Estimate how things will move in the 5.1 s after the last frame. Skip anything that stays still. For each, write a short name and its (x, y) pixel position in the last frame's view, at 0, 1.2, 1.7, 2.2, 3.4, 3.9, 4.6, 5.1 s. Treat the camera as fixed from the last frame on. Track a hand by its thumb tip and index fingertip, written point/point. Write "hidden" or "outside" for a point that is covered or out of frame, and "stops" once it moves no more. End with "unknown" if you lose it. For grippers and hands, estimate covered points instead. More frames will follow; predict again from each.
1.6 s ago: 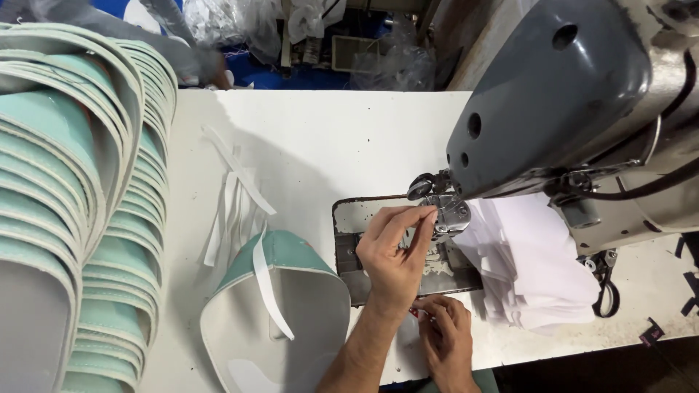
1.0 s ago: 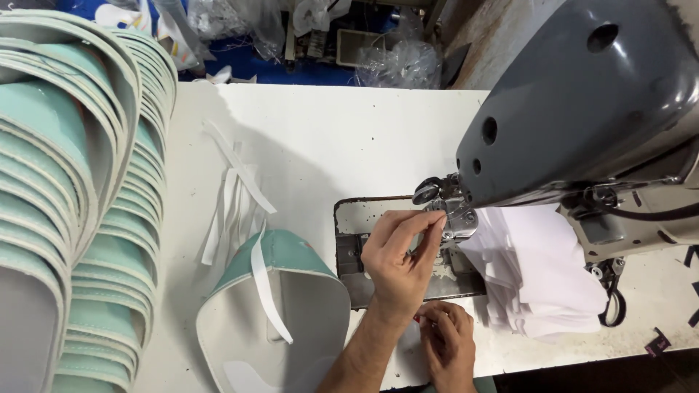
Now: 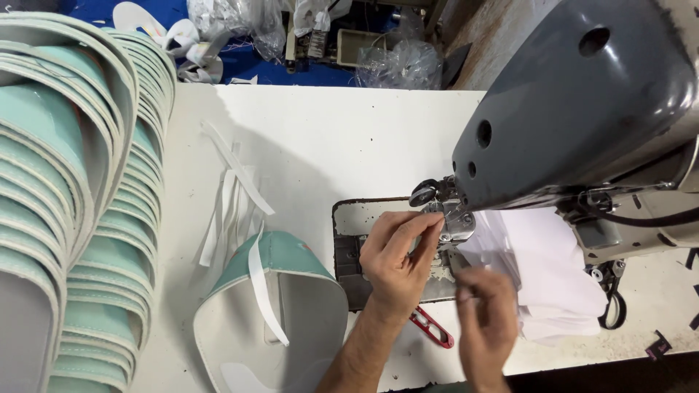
mint green shoe upper: (270, 308) (270, 308) (270, 308) (270, 308) outside outside outside outside
white tape strip: (260, 289) (260, 289) (260, 289) (260, 289) outside outside outside outside
white sewing thread: hidden (456, 217) (457, 214) (484, 234) (488, 256) stops
left hand: (441, 220)/(434, 213) (443, 223)/(438, 213) (442, 223)/(438, 210) (442, 224)/(438, 211) outside outside outside outside
right hand: (458, 292)/(459, 278) (470, 219)/(474, 212) (509, 207)/(503, 197) (600, 278)/(594, 283) outside/(439, 358) outside outside outside

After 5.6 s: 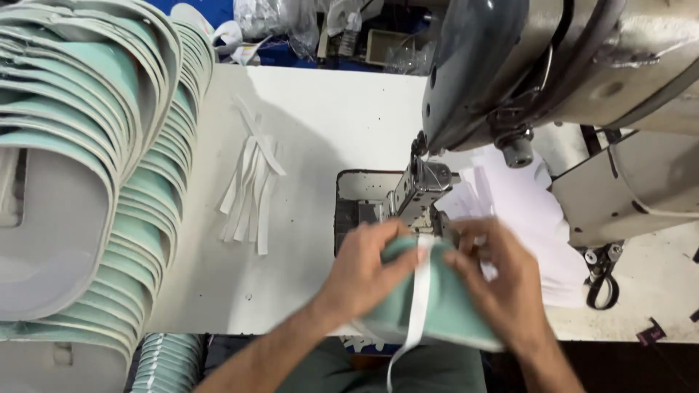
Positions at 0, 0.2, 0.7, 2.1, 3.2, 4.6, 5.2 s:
mint green shoe upper: (428, 297) (420, 245) (420, 232) (417, 204) (415, 215) stops
white tape strip: (419, 303) (411, 247) (408, 233) (418, 234) stops
stack of white fabric pieces: (524, 218) (524, 218) (524, 218) (524, 218) (554, 232) outside outside
left hand: (425, 260)/(408, 257) (417, 192)/(408, 197) (414, 181)/(403, 183) (410, 191)/(393, 156) (569, 292)/(507, 241) outside outside
right hand: (442, 263)/(452, 233) (436, 195)/(446, 162) (431, 176)/(430, 166) (512, 193)/(518, 174) (563, 309)/(577, 301) outside outside

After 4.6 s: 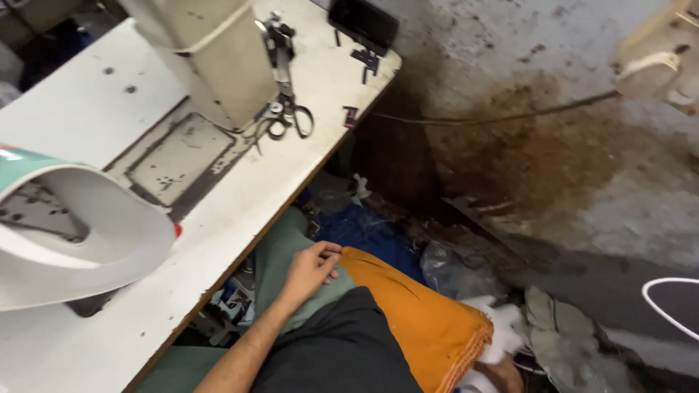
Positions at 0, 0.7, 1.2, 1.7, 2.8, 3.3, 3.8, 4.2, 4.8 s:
white tape strip: (33, 249) (33, 249) (33, 249) (33, 249) (33, 249) (33, 249) (33, 249) (33, 249) (27, 203)
stack of white fabric pieces: (497, 327) (478, 289) (409, 263) (305, 224) outside outside stops
left hand: (337, 258)/(340, 251) (334, 260)/(338, 253) (315, 318)/(318, 295) outside/(278, 346) outside outside outside outside outside
right hand: (450, 381)/(469, 353) (476, 278)/(471, 280) unknown

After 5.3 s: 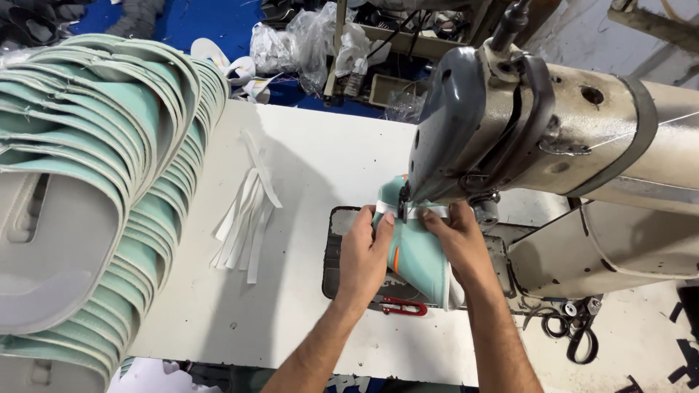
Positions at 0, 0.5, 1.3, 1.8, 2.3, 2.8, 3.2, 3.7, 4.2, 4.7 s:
red thread snips: (400, 307) (400, 307) (400, 307) (400, 307) (399, 310) (475, 273) stops
mint green shoe upper: (418, 246) (421, 235) (391, 196) (388, 183) stops
white tape strip: (415, 212) (413, 212) (401, 204) (402, 174) stops
large black-handled scissors: (576, 324) (576, 324) (576, 324) (576, 324) (576, 324) (576, 324) (590, 312) (364, 299) (353, 279) (353, 279)
mint green shoe upper: hidden hidden hidden hidden hidden hidden hidden (7, 249) (40, 222) (347, 340)
left hand: (390, 215)/(388, 219) (374, 210)/(382, 191) (386, 234)/(387, 236) (391, 218)/(388, 220) (343, 318)/(339, 301) (345, 326)/(343, 312) (348, 333)/(345, 315) (309, 356)/(303, 329) (25, 172)/(20, 157) outside/(322, 377)
right hand: (427, 217)/(431, 196) (443, 273)/(455, 245) (433, 252)/(409, 233) (655, 290)/outside (409, 322)/(406, 302) (556, 309)/(574, 302) (606, 335)/(598, 324) (388, 334)/(388, 301) (408, 332)/(404, 325) (407, 323)/(390, 304)

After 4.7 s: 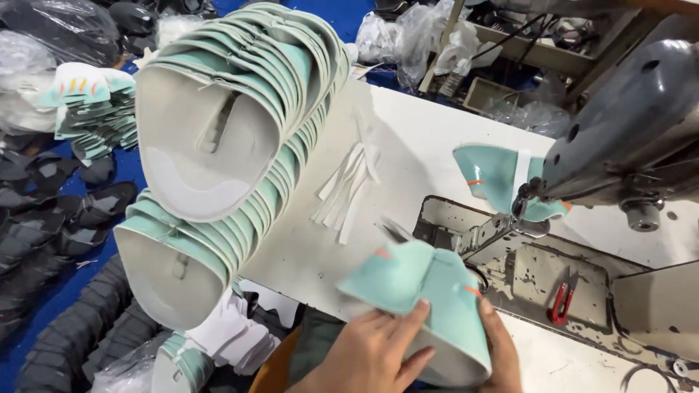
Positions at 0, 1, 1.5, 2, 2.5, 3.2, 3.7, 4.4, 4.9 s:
mint green shoe upper: (426, 306) (490, 380) (496, 387) (496, 392) outside (500, 268) (500, 261) (519, 259) (522, 260)
white tape strip: hidden (460, 378) (471, 387) outside outside (493, 254) (494, 251) (512, 241) (512, 243)
left hand: (412, 362)/(410, 324) (469, 345)/(464, 344) (482, 352)/(475, 355) (501, 350)/(476, 325) (499, 364)/(482, 358) (506, 217)/(508, 214) (507, 209)/(507, 204) (505, 231)/(518, 207) (497, 235)/(516, 226)
right hand: (484, 309)/(463, 290) (490, 349)/(479, 341) (493, 365)/(487, 363) (500, 370)/(494, 377) (495, 373)/(494, 375) (532, 253)/(528, 228) (537, 236)/(529, 214) (544, 229)/(531, 209) (547, 222)/(536, 207)

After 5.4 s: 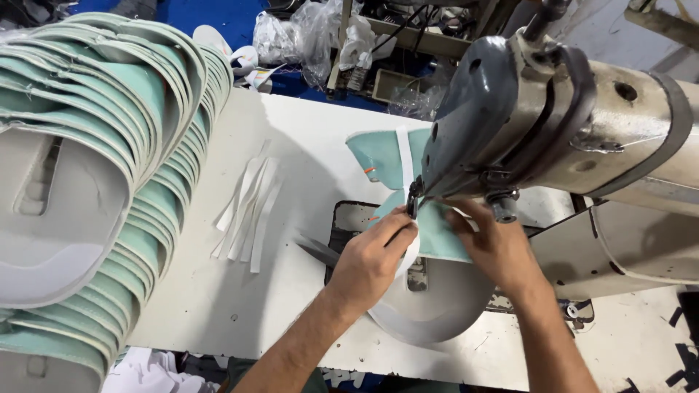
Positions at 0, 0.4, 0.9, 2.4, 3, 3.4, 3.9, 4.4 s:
mint green shoe upper: (390, 158) (390, 158) (390, 158) (325, 216) (327, 192) (335, 191) (341, 71) hidden
white tape strip: (405, 155) (405, 155) (405, 155) (356, 204) (346, 210) (349, 204) hidden hidden
large black-handled scissors: (320, 252) (320, 252) (320, 252) (346, 274) (390, 320) (384, 259) (365, 294) (365, 294)
mint green shoe upper: (428, 262) (431, 259) (423, 247) (442, 246) (440, 240) (440, 240) (439, 244) (405, 205)
white tape strip: (412, 249) (413, 247) (409, 211) (433, 213) (430, 209) (430, 209) (432, 209) (409, 218)
left hand: (401, 241)/(411, 229) (397, 242)/(413, 227) (395, 232)/(391, 222) (401, 220)/(403, 224) (348, 213)/(313, 176) (332, 208)/(311, 179) (380, 207)/(395, 182) (393, 238)/(396, 237)
right hand: (458, 224)/(448, 203) (421, 270)/(445, 230) (440, 215)/(450, 188) (379, 317)/(384, 293) (395, 363)/(404, 360) (372, 305)/(382, 307) (382, 292)/(396, 267) (430, 245)/(428, 232)

